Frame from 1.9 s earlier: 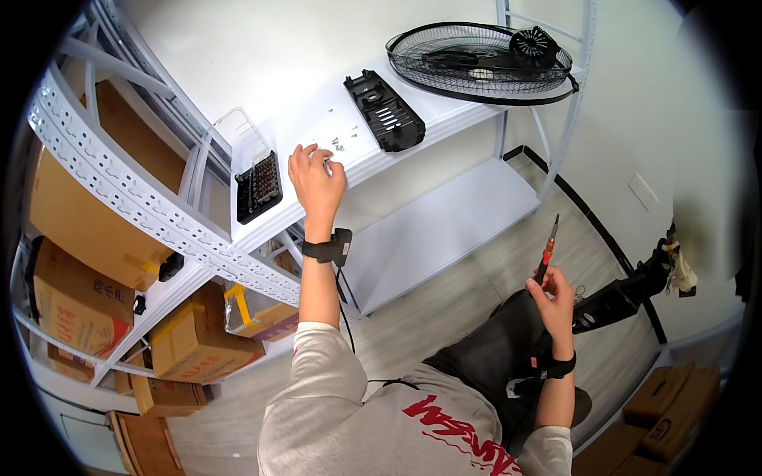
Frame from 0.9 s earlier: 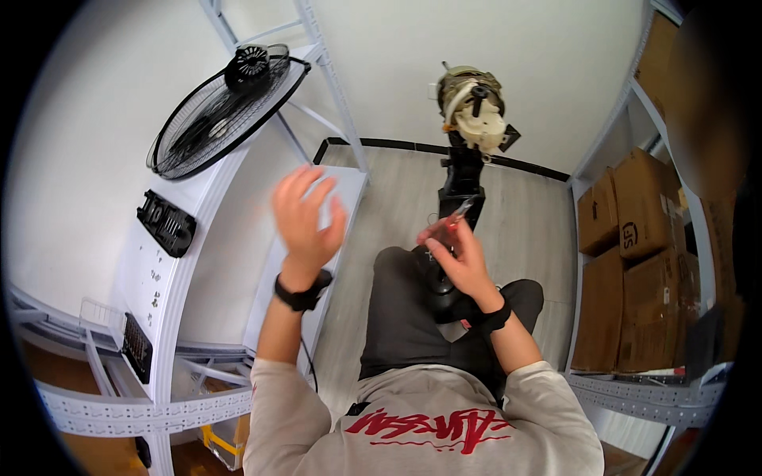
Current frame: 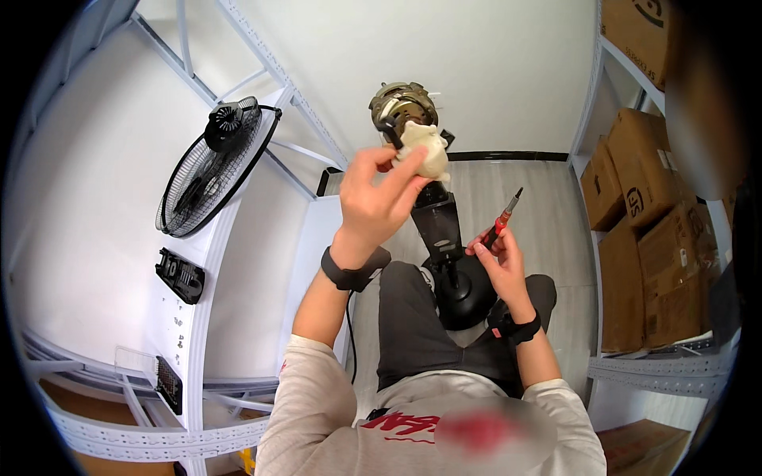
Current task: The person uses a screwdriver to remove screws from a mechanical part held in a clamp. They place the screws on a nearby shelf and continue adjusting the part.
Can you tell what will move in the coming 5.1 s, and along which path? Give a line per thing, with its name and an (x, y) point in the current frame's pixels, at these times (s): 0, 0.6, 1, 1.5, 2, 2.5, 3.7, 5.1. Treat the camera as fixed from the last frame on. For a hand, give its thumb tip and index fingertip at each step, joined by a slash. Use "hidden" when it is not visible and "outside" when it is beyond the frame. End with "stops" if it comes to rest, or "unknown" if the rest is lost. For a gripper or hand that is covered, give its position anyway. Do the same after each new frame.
red and black screwdriver: (500, 223) (485, 220) (419, 234) (419, 237) (428, 237) (488, 210) (483, 258) (469, 289)
cream plastic gearbox: (423, 148) (313, 193) (181, 258) (199, 233) (196, 240) (193, 246) stops
left hand: (420, 178)/(422, 151) (324, 212)/(314, 196) (200, 262)/(179, 257) (203, 229)/(194, 235) (192, 241)/(192, 249) (387, 217)/(367, 180) (439, 234)/(419, 212) (432, 271)/(438, 269)
right hand: (477, 245)/(482, 236) (462, 246)/(465, 237) (409, 258)/(410, 250) (411, 260)/(413, 252) (420, 262)/(423, 249) (465, 235)/(468, 228) (473, 263)/(471, 268) (465, 297)/(459, 304)

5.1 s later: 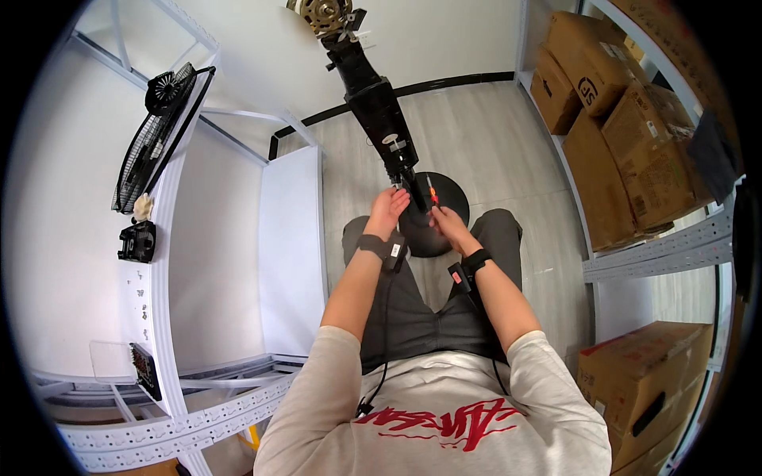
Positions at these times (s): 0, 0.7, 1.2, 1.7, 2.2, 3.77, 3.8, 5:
left hand: (391, 189)/(396, 189) (409, 180)/(414, 177) stops

